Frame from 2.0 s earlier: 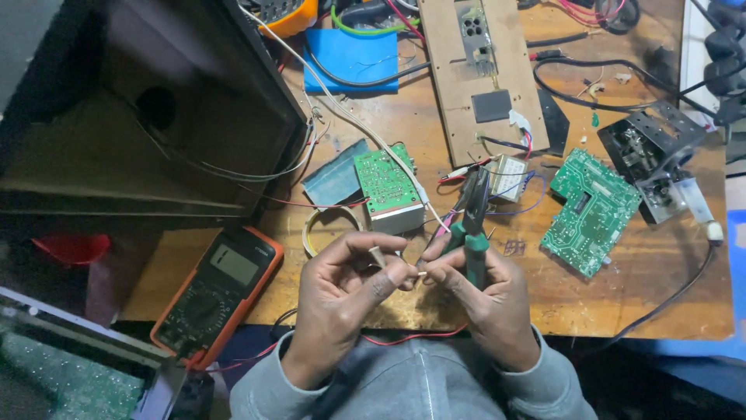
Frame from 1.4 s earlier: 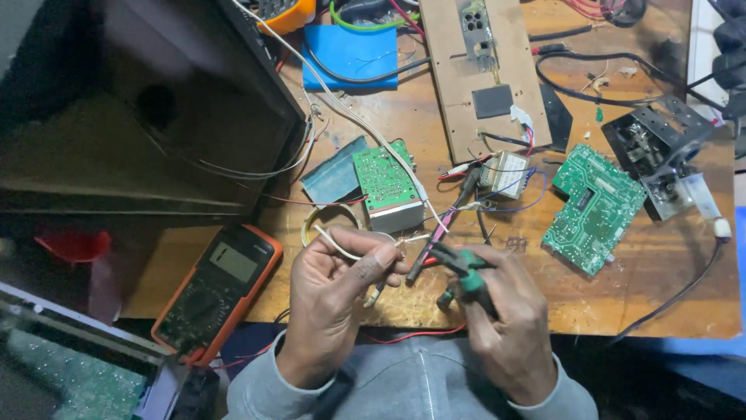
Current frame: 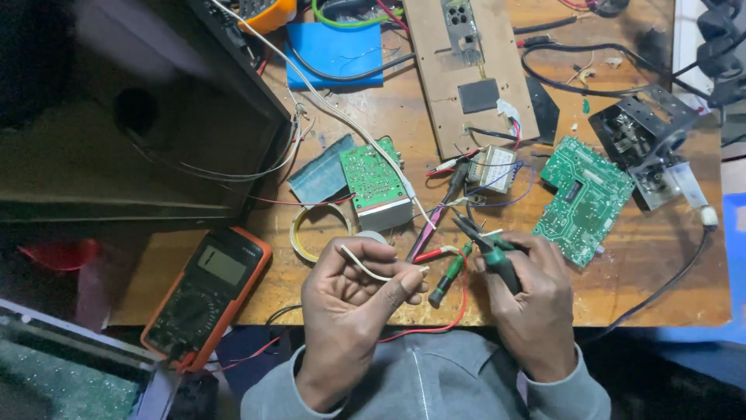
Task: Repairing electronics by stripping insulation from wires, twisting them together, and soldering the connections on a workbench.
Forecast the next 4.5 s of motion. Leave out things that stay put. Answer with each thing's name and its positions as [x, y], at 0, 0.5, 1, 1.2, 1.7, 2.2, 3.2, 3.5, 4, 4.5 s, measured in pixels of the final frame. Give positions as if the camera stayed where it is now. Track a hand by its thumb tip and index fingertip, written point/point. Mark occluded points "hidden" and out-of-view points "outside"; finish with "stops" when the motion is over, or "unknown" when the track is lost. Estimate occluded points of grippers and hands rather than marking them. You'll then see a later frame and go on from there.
short white wire: [375, 275] [392, 286] [413, 262] [390, 243] [398, 241] [418, 257] [416, 260] [415, 260] [385, 262] [384, 289]
soldering iron: [687, 186] [687, 186] [692, 187] [718, 190] outside [541, 301] [518, 299] [516, 298] [517, 306] [507, 307]
left hand: [417, 277]/[392, 260] [428, 278]/[427, 259] [444, 278]/[389, 211] [436, 272]/[431, 264] [434, 259]/[435, 248] [416, 266]/[411, 263] [416, 270]/[409, 267] [415, 272]/[409, 266] [392, 265]/[383, 265] [405, 272]/[391, 274]
right hand: [484, 261]/[484, 259] [473, 267]/[490, 246] [692, 201]/[726, 176] [744, 199]/[744, 204] outside [543, 300]/[547, 277] [505, 299]/[531, 283] [504, 298]/[529, 285] [505, 303]/[532, 292] [494, 308]/[521, 292]

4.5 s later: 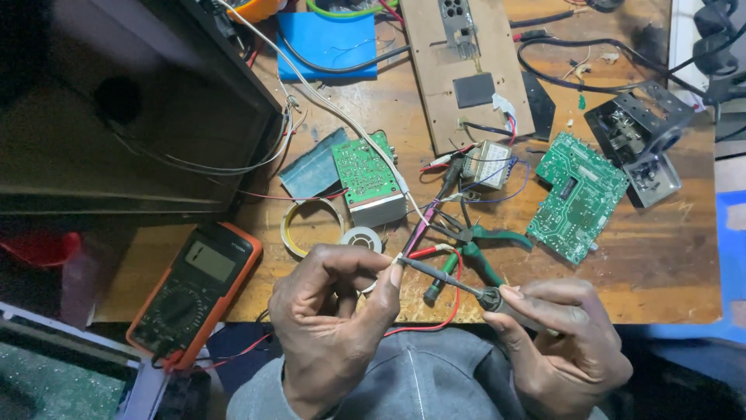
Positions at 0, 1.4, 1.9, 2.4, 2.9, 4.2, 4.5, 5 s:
short white wire: [375, 286] [369, 290] [427, 303] [452, 287] hidden [435, 233] [400, 203] [405, 217]
soldering iron: [501, 304] [491, 304] [560, 297] [535, 295] [583, 261] [557, 237] [495, 255] [484, 264]
left hand: [397, 268]/[383, 270] [396, 275]/[383, 272] [448, 298]/[443, 298] [450, 300]/[449, 298] [472, 346]/[467, 362] [431, 251]/[434, 244] [399, 217]/[399, 214] [404, 226]/[403, 221]
right hand: [488, 305]/[515, 289] [485, 306]/[506, 289] [469, 291]/[515, 304] [456, 285]/[501, 295] [543, 231]/[575, 249] [486, 247]/[508, 252] [474, 272]/[473, 236] [461, 279]/[459, 244]

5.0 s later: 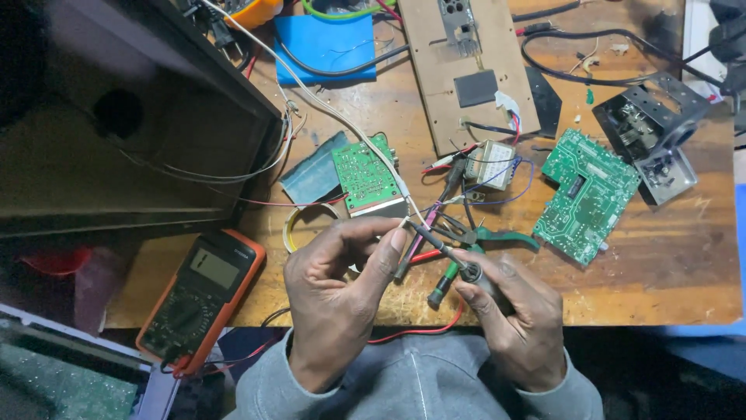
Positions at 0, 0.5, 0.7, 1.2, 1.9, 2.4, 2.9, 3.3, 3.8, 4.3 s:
short white wire: [400, 226] [395, 230] [393, 230] [394, 230] [378, 252] [371, 264] [367, 265] [367, 265] [371, 270] [365, 266]
left hand: [400, 236]/[399, 230] [395, 239]/[395, 233] [395, 239]/[394, 233] [395, 241]/[394, 233] [395, 241]/[393, 240] [393, 247]/[389, 246] [389, 246]/[382, 251] stops

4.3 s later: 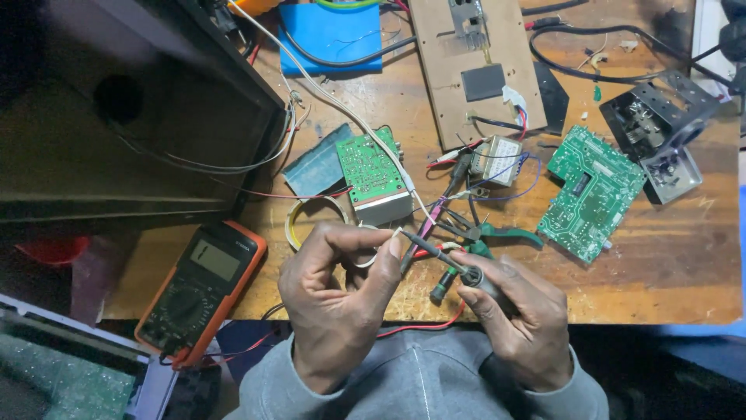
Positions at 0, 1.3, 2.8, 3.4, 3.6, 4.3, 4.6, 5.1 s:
short white wire: [372, 260] [397, 241] [443, 317] [445, 303] [445, 305] [474, 285] [477, 335] [412, 239]
soldering iron: [479, 281] [478, 282] [684, 249] [596, 302] [585, 303] [561, 285] [671, 229] [564, 240]
left hand: [396, 240]/[387, 248] [400, 248]/[394, 248] [477, 318]/[474, 311] [477, 291]/[473, 286] [479, 294]/[475, 289] [477, 295]/[476, 297] [470, 337]/[473, 334] [361, 182]/[363, 175]
right hand: [461, 291]/[459, 255] [461, 291]/[455, 255] [603, 234]/[645, 257] [499, 284]/[561, 301] [492, 288]/[552, 308] [488, 267]/[532, 286] [597, 207]/[629, 232] [550, 248]/[547, 231]

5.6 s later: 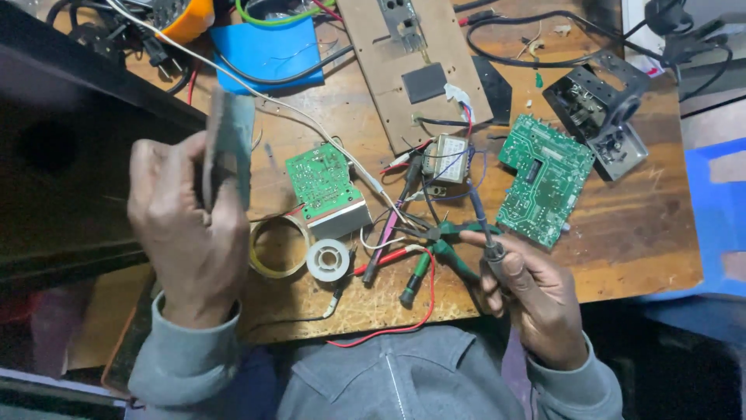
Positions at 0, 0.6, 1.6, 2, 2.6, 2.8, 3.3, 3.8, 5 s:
soldering iron: [498, 260] [469, 284] [525, 234] [524, 253] [458, 268] [474, 261] [462, 296] [506, 236] [479, 276]
folded blue-brown sandpaper: [230, 149] [366, 280] [377, 293] [376, 271] [393, 294] [371, 277] [351, 262] [347, 260] [271, 164]
left hand: [229, 172]/[231, 150] [357, 292]/[370, 227] [360, 302]/[377, 245] [364, 291]/[372, 221] [413, 336]/[402, 249] [373, 325]/[375, 236] [354, 300]/[334, 224] [341, 299]/[325, 223] [426, 304]/[438, 256]
right hand: [506, 261]/[474, 235] [491, 271]/[505, 258] [516, 245]/[531, 234] [512, 253]/[531, 240] [458, 276]/[456, 253] [463, 276]/[476, 250] [446, 301]/[459, 279] [481, 245]/[500, 225] [481, 291]/[501, 282]

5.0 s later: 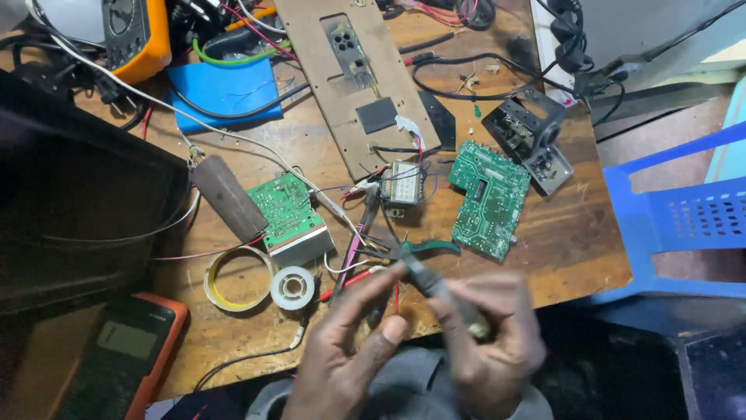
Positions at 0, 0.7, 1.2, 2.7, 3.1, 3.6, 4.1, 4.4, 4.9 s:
soldering iron: [434, 287] [365, 305] [376, 280] [279, 283] [273, 280] [340, 256] [313, 264] [329, 262] [352, 252]
left hand: [386, 317]/[396, 271] [353, 293]/[383, 288] [398, 290]/[396, 249] [308, 307]/[295, 234] [293, 293]/[278, 228] [348, 262]/[338, 200] [333, 274]/[325, 222] [349, 272]/[343, 223] [368, 268]/[369, 230]
right hand: [437, 301]/[454, 290] [600, 72]/[601, 92] [581, 77]/[596, 84] [470, 365]/[456, 343] [612, 279]/[616, 283] [674, 207]/[645, 195] [632, 89]/[648, 67] [585, 79]/[590, 77] [572, 81]/[581, 79]

